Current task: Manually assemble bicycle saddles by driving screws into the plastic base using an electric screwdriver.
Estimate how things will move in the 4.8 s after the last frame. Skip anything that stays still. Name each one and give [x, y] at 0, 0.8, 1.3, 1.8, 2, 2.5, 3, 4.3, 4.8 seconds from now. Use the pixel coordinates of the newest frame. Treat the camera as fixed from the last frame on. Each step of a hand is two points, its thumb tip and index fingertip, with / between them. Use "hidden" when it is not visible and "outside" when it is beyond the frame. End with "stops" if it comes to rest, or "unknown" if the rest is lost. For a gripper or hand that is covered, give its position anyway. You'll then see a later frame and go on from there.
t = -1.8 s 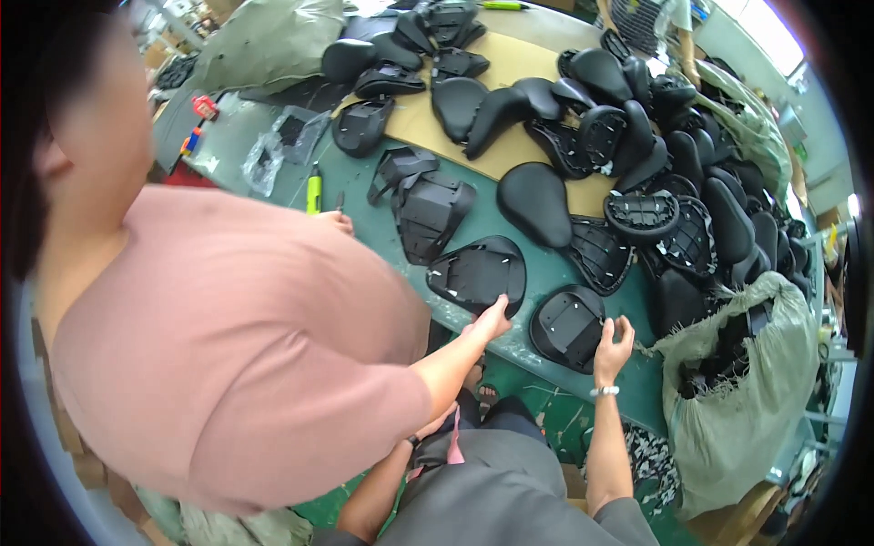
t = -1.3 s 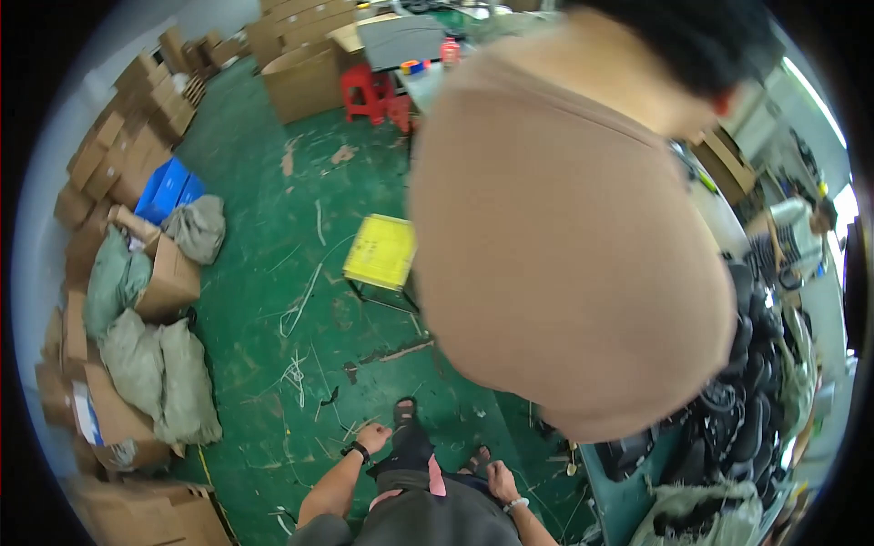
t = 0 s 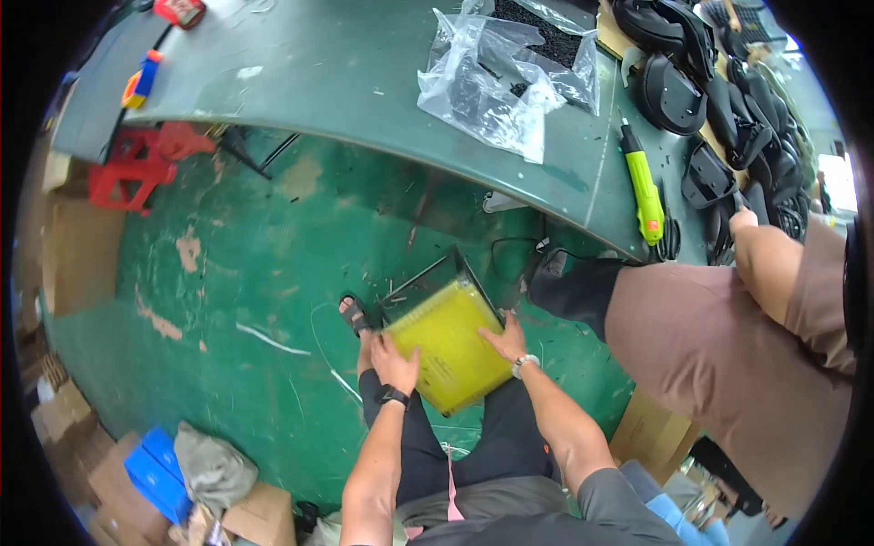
lime green electric screwdriver: [643, 188] [643, 188] [643, 188] [638, 191] [663, 207] [669, 162] [706, 185] [552, 122] [490, 10]
yellow-topped stool: [445, 341] [444, 309] [461, 274] [481, 233] stops
small clear bag of screws: [485, 93] [485, 93] [485, 93] [485, 93] [485, 93] [485, 93] [485, 93] [456, 100] [364, 12]
left hand: [411, 351]/[380, 335] [429, 277]/[427, 250] [477, 262]/[485, 259] [618, 176]/[636, 173] [616, 187]/[628, 171] [530, 46]/[522, 42] [562, 68]/[561, 72] [429, 61]/[418, 50] outside
right hand: [478, 331]/[502, 312] [460, 288]/[466, 271] [533, 236]/[521, 242] [625, 190]/[608, 174] [646, 190]/[649, 177] [622, 143]/[647, 134] [730, 256]/[718, 157] [543, 114]/[519, 126] outside/[455, 16]

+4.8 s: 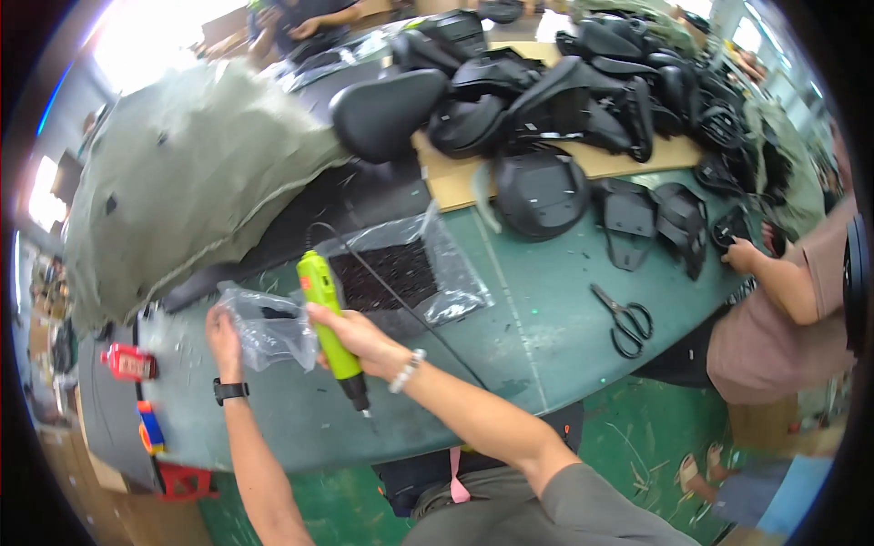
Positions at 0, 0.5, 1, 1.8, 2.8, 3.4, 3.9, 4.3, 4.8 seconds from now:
lime green electric screwdriver: [332, 328] [589, 349] [678, 362] [640, 317] [587, 360] [571, 385] [604, 350] [617, 363] [592, 376]
small clear bag of screws: [268, 328] [280, 296] stops
black bicycle saddle: [538, 190] [538, 190] [477, 342] [462, 371] stops
left hand: [235, 312]/[232, 304] [503, 160]/[485, 175] [462, 374]/[469, 357] [390, 283]/[380, 285] [452, 405]/[445, 399] [452, 407]/[445, 404] [453, 399]/[446, 390] [391, 313]/[370, 289] [376, 295]/[370, 295]
right hand: [319, 307]/[319, 329] [647, 332]/[575, 335] [721, 346]/[666, 315] [697, 395]/[576, 318] [447, 402]/[415, 354] [395, 413]/[380, 378] [540, 454]/[428, 362] [579, 474]/[447, 356] [450, 433]/[419, 396]

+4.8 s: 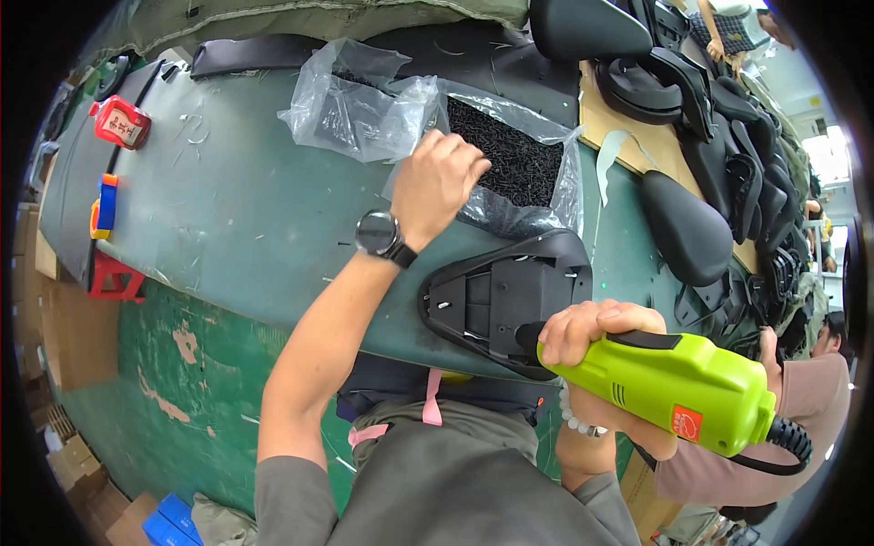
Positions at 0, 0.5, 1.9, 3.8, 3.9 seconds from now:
lime green electric screwdriver: [653, 378] [643, 381] [741, 394] [724, 364] [725, 366]
left hand: [486, 165]/[475, 161] [505, 300]/[514, 288] [546, 234]/[541, 198] [570, 332]/[585, 315] [570, 333]/[585, 316]
right hand: [631, 390]/[605, 325] [605, 387]/[597, 332] [728, 448]/[737, 337] [719, 443]/[704, 319] [722, 443]/[707, 318]

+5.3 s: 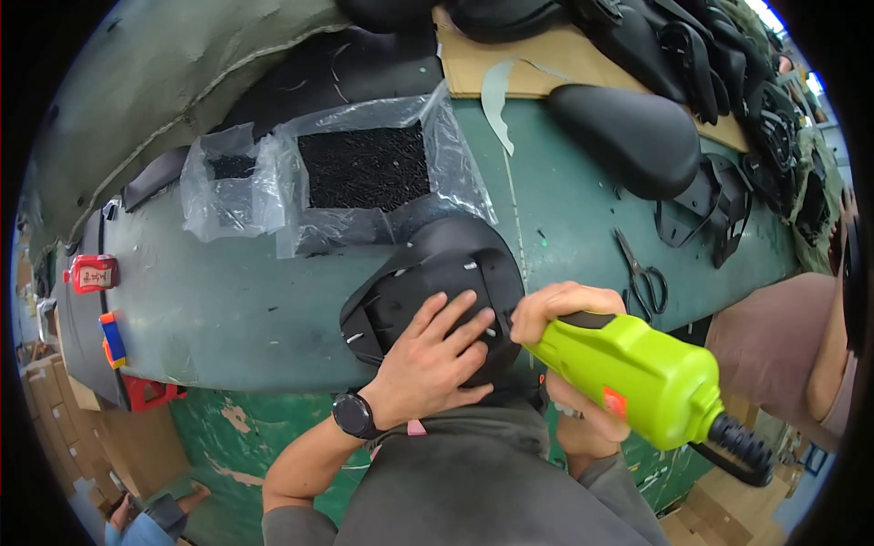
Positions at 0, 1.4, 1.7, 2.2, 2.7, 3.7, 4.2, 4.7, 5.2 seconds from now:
lime green electric screwdriver: [621, 371] [557, 137] [534, 121] [560, 51] [529, 181] [363, 241] [378, 245] [382, 241] [378, 266]
black bicycle saddle: [437, 300] [425, 332] [427, 335] [437, 332] [172, 342] [85, 230] [85, 230] [92, 226] hidden
red bottle with label: [92, 273] [92, 273] [92, 273] [92, 273] [92, 273] [98, 274] [109, 356] stops
left hand: [482, 389]/[473, 356] [460, 342]/[421, 296] [459, 346]/[421, 302] [460, 335]/[427, 268] [157, 375]/[165, 354] [97, 273]/[84, 287] [105, 356]/[93, 378] [97, 243]/[114, 234] [114, 248]/[118, 242]
right hand: [576, 413]/[551, 303] [685, 132]/[511, 83] [642, 88]/[482, 92] [594, 20]/[515, 32] [570, 135]/[495, 161] [370, 199]/[354, 233] [390, 193]/[364, 233] [396, 226]/[376, 261] [381, 257]/[370, 267]

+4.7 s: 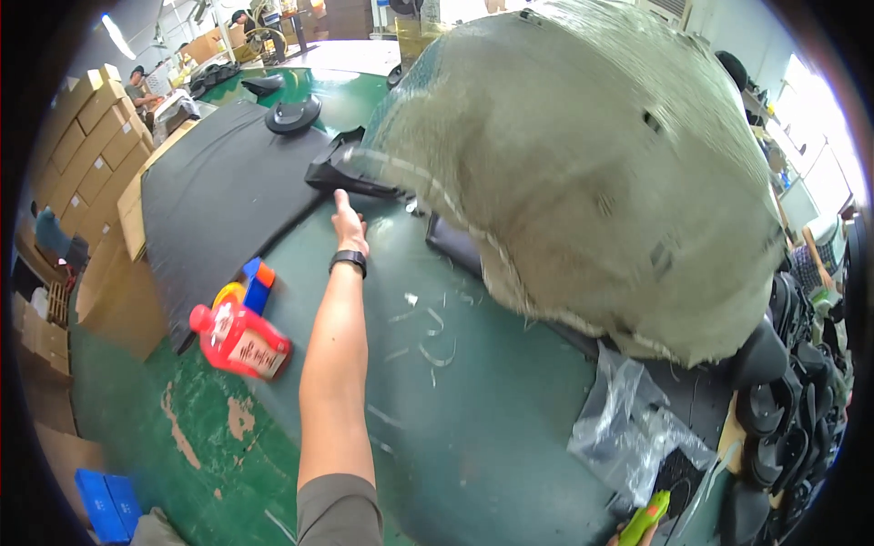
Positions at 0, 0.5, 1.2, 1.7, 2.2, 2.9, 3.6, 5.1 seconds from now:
lime green electric screwdriver: [642, 521] [630, 534] outside hidden hidden hidden hidden hidden
black bicycle saddle: [744, 512] [744, 512] [744, 512] [744, 512] [744, 512] [744, 512] outside outside
left hand: [336, 187]/[351, 200] [428, 293]/[431, 288] [655, 463]/[653, 461] [659, 529]/[646, 532] outside outside/[710, 531] [669, 545]/[678, 522] outside
right hand: [661, 522]/[624, 527] [643, 534]/[615, 527] unknown

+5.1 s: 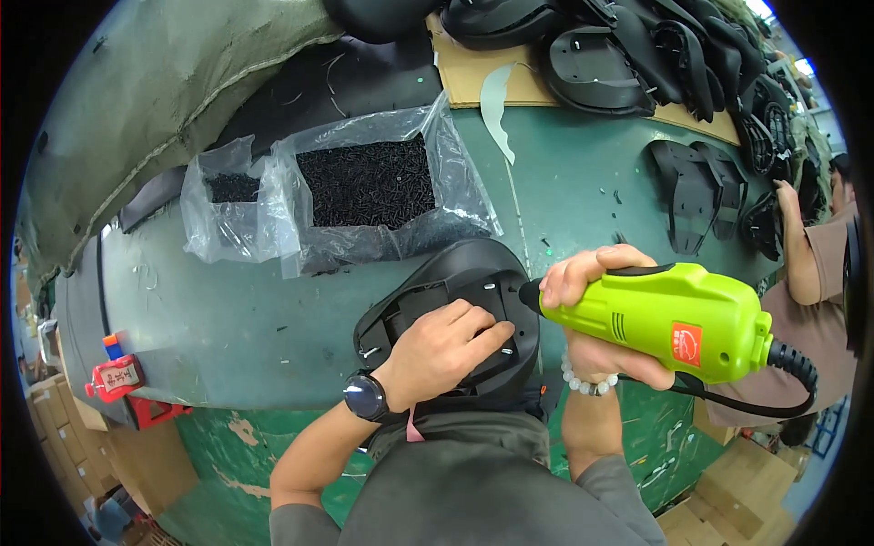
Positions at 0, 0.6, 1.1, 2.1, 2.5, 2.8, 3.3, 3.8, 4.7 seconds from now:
lime green electric screwdriver: [653, 317] [678, 359] [680, 424] [637, 393] [650, 436] [633, 441] [507, 438] [459, 398] [504, 456]
black bicycle saddle: [451, 322] [449, 321] [448, 322] [452, 324] [448, 327] [448, 327] [439, 328] [414, 332] [356, 376]
left hand: [483, 347]/[503, 326] [506, 338]/[500, 323] [518, 344]/[509, 302] [487, 353]/[479, 348] [464, 367]/[464, 352] [454, 371]/[451, 356] [398, 344]/[391, 325] [426, 352]/[418, 340] [337, 191]/[316, 180]
right hand: [659, 412]/[614, 251] [648, 420]/[627, 298] [668, 482]/[645, 365] [622, 477]/[580, 340] [685, 516]/[663, 395] [684, 521]/[656, 387] [481, 449]/[455, 356] [403, 435]/[375, 326] [552, 543]/[421, 378]

